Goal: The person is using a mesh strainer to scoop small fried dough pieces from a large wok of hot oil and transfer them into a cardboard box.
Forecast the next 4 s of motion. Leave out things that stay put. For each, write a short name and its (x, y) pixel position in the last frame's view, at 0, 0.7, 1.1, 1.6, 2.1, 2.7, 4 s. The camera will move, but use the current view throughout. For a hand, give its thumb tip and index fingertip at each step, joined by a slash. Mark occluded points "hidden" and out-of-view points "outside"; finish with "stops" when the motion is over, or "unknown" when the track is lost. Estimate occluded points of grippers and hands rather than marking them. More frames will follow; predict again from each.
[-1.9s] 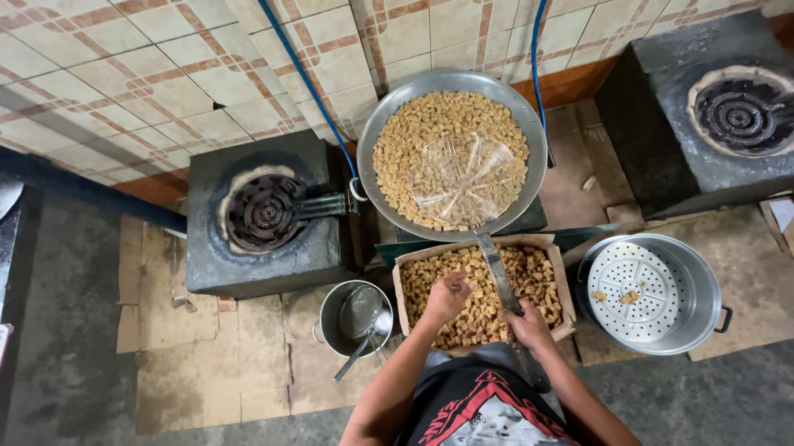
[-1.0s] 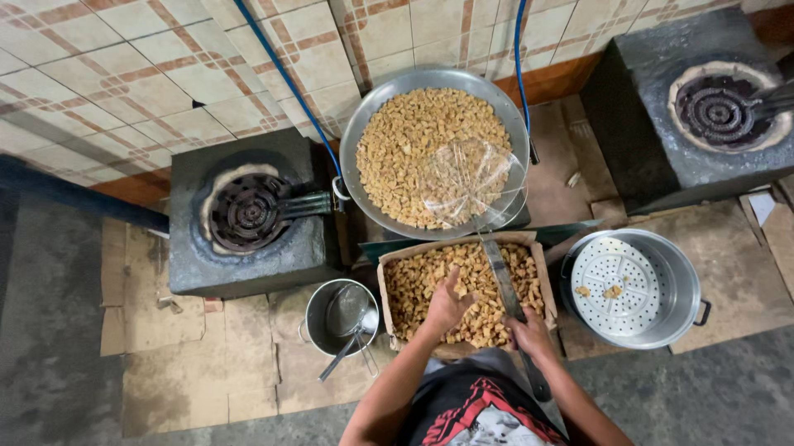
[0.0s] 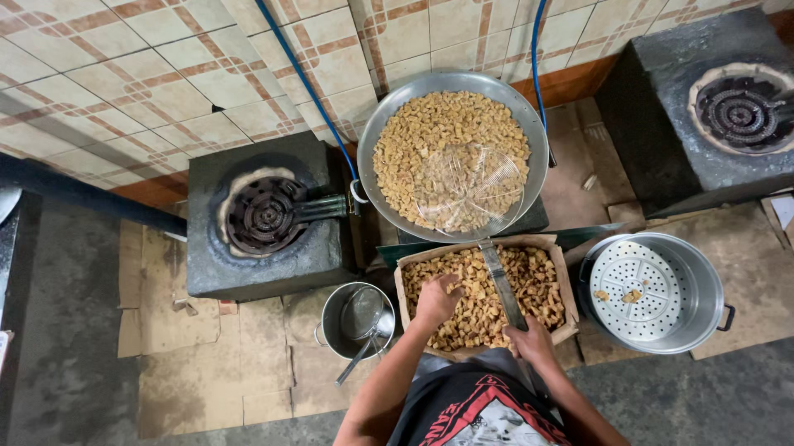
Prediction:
long-handled wire mesh strainer: (471, 197) (477, 203) (474, 200) (467, 192) (447, 187) (454, 174) (449, 173)
left hand: (461, 291)/(456, 277) (462, 294)/(456, 283) (469, 297)/(463, 286) (509, 299)/(486, 290) (505, 278)/(507, 276) (504, 277)/(504, 268) (501, 275)/(503, 266)
right hand: (504, 327)/(515, 330) (509, 332)/(518, 331) (512, 331)/(519, 331) (510, 328)/(516, 327) (505, 302)/(509, 273) (510, 255)/(510, 243) (506, 259)/(509, 250)

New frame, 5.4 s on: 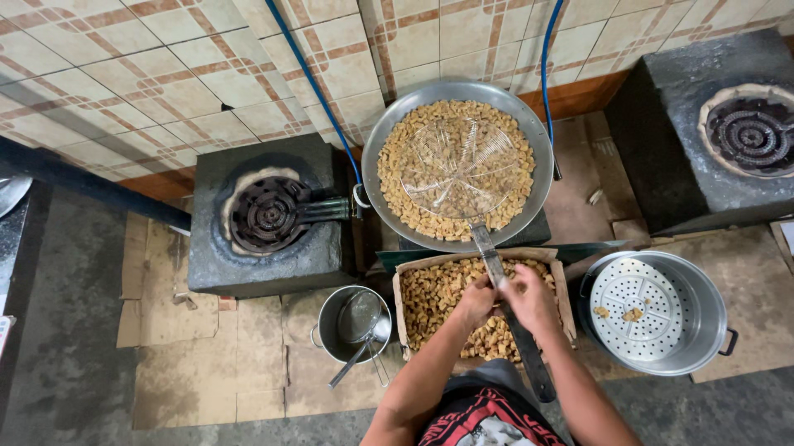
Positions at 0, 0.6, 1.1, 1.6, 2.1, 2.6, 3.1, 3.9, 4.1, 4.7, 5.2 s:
long-handled wire mesh strainer: (460, 176) (457, 181) (461, 195) (470, 197) (469, 194) (470, 190) (472, 191) (470, 191) (471, 191) (472, 189) (456, 186)
left hand: (501, 288)/(506, 276) (506, 295)/(503, 284) (490, 306)/(495, 289) (457, 292)/(459, 278) (461, 289)/(462, 274) (474, 276)/(467, 263) (484, 291)/(477, 267) (489, 282)/(490, 259) (499, 295)/(477, 251) (478, 269)/(468, 269) (495, 295)/(487, 276)
right hand: (501, 281)/(518, 268) (499, 321)/(510, 310) (499, 328)/(512, 319) (501, 328)/(516, 321) (502, 330)/(518, 320) (505, 328)/(516, 326) (502, 328)/(516, 320) (505, 320)/(518, 323) (511, 318)/(519, 324) (506, 313)/(519, 315) (503, 316)/(515, 316)

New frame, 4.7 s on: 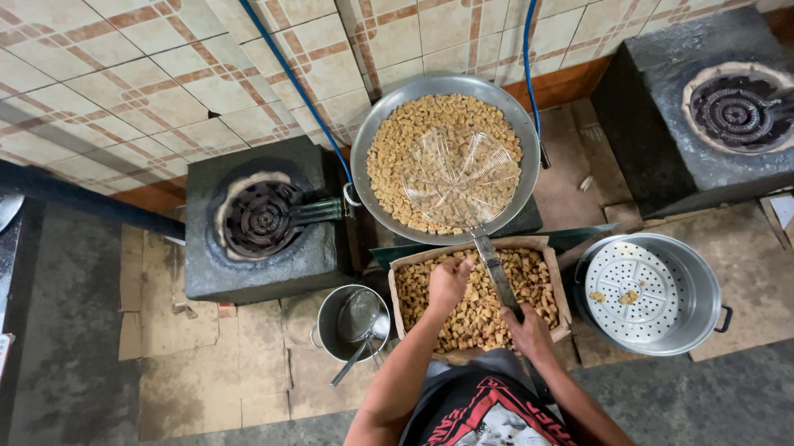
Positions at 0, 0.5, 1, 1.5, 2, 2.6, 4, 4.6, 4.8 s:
long-handled wire mesh strainer: (462, 183) (446, 181) (469, 178) (489, 151) (488, 125) (461, 111) (404, 122) (401, 139) (403, 138)
left hand: (472, 263)/(462, 264) (490, 288)/(481, 269) (503, 281)/(490, 255) (493, 251)/(484, 231) (457, 220)/(455, 209) (433, 205)/(430, 199) (413, 193)/(410, 190) (411, 201)/(409, 194) (414, 201)/(410, 195)
right hand: (501, 305)/(515, 306) (499, 308)/(511, 308) (512, 295)/(520, 290) (517, 259)/(530, 246) (506, 230)/(518, 218) (483, 191)/(494, 185) (450, 189)/(459, 180) (459, 205)/(464, 195) (462, 205)/(466, 192)

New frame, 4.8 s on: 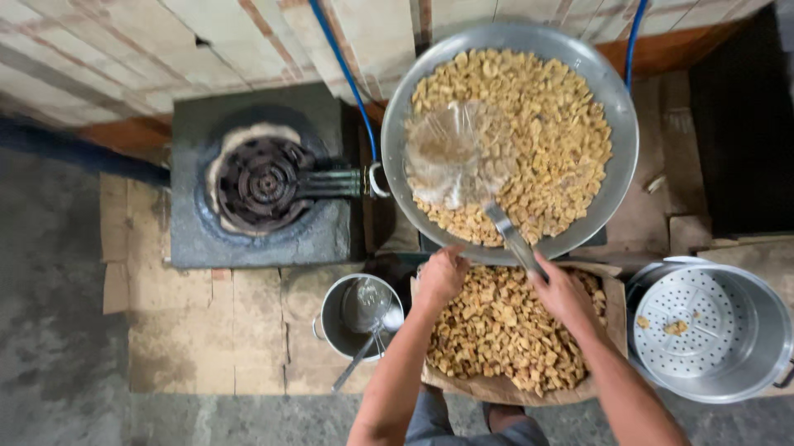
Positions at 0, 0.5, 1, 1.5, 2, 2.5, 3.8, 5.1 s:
long-handled wire mesh strainer: (459, 159) (472, 187) (486, 199) (504, 203) (535, 196) (555, 148) (491, 104) (460, 156)
left hand: (466, 262)/(460, 248) (469, 271)/(464, 258) (485, 264)/(480, 251) (501, 289)/(496, 276) (512, 290)/(509, 280) (502, 281)/(498, 270) (467, 261)/(465, 248) (476, 277)/(474, 266)
right hand: (532, 273)/(538, 250) (560, 305)/(564, 281) (563, 329)/(569, 304) (580, 332)/(587, 312) (597, 330)/(606, 307) (588, 286)/(597, 271) (521, 224)/(529, 211) (533, 272)/(540, 254)

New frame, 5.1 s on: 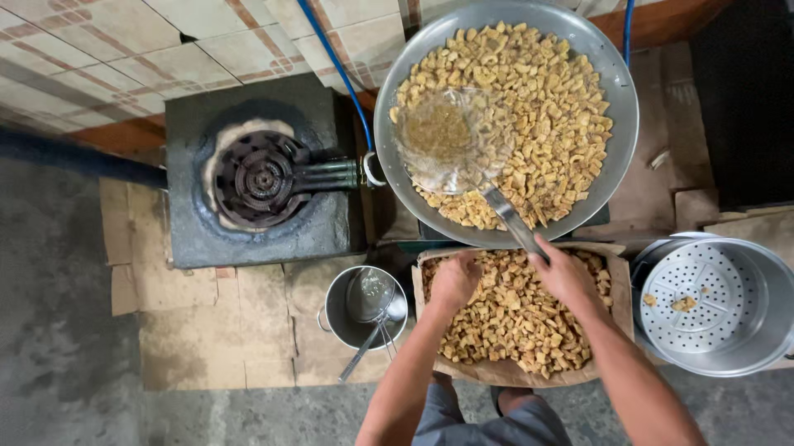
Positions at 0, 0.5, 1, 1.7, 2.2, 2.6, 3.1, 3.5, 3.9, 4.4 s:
long-handled wire mesh strainer: (455, 145) (486, 172) (502, 190) (525, 183) (560, 126) (544, 100) (503, 81) (474, 92) (444, 120) (453, 149)
left hand: (477, 268)/(474, 257) (494, 261)/(490, 251) (514, 252)/(506, 239) (522, 268)/(513, 256) (492, 260)/(489, 249) (471, 248)/(468, 236) (461, 247)/(461, 235) (458, 244)/(455, 236) (466, 239)/(462, 227) (474, 257)/(466, 245)
right hand: (535, 260)/(541, 241) (573, 296)/(580, 269) (596, 321)/(598, 294) (600, 325)/(607, 305) (586, 270)/(597, 255) (563, 239)/(576, 227) (527, 206)/(540, 194) (515, 213)/(523, 198) (520, 236)/(525, 217) (539, 254)/(545, 233)

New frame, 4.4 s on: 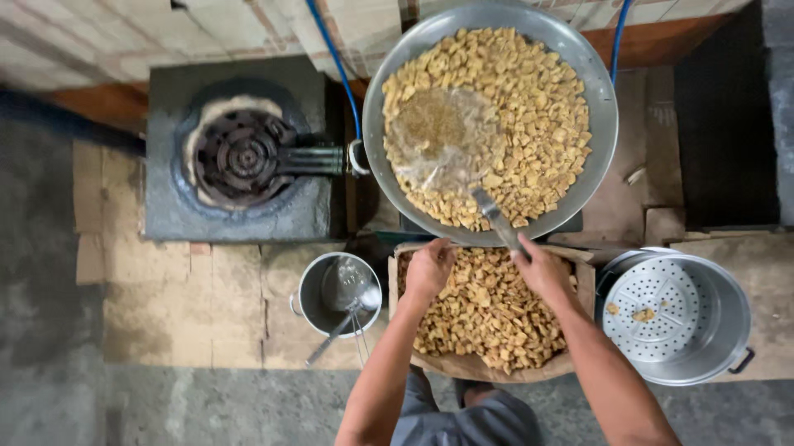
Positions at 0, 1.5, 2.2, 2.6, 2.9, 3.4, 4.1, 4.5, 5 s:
long-handled wire mesh strainer: (444, 144) (512, 175) (534, 147) (537, 122) (527, 92) (492, 96) (452, 120) (448, 142) (469, 169)
left hand: (454, 251)/(447, 240) (475, 268)/(475, 254) (465, 263)/(464, 250) (453, 253)/(456, 241) (450, 251)/(452, 238) (442, 249)/(442, 237) (445, 253)/(441, 240) (451, 245)/(446, 232) (470, 275)/(465, 261)
right hand: (516, 254)/(524, 236) (561, 313)/(570, 293) (553, 291)/(566, 276) (556, 248)/(568, 237) (540, 215)/(552, 204) (527, 219)/(538, 206) (515, 241)/(522, 224) (523, 261)/(531, 239) (555, 294)/(563, 272)

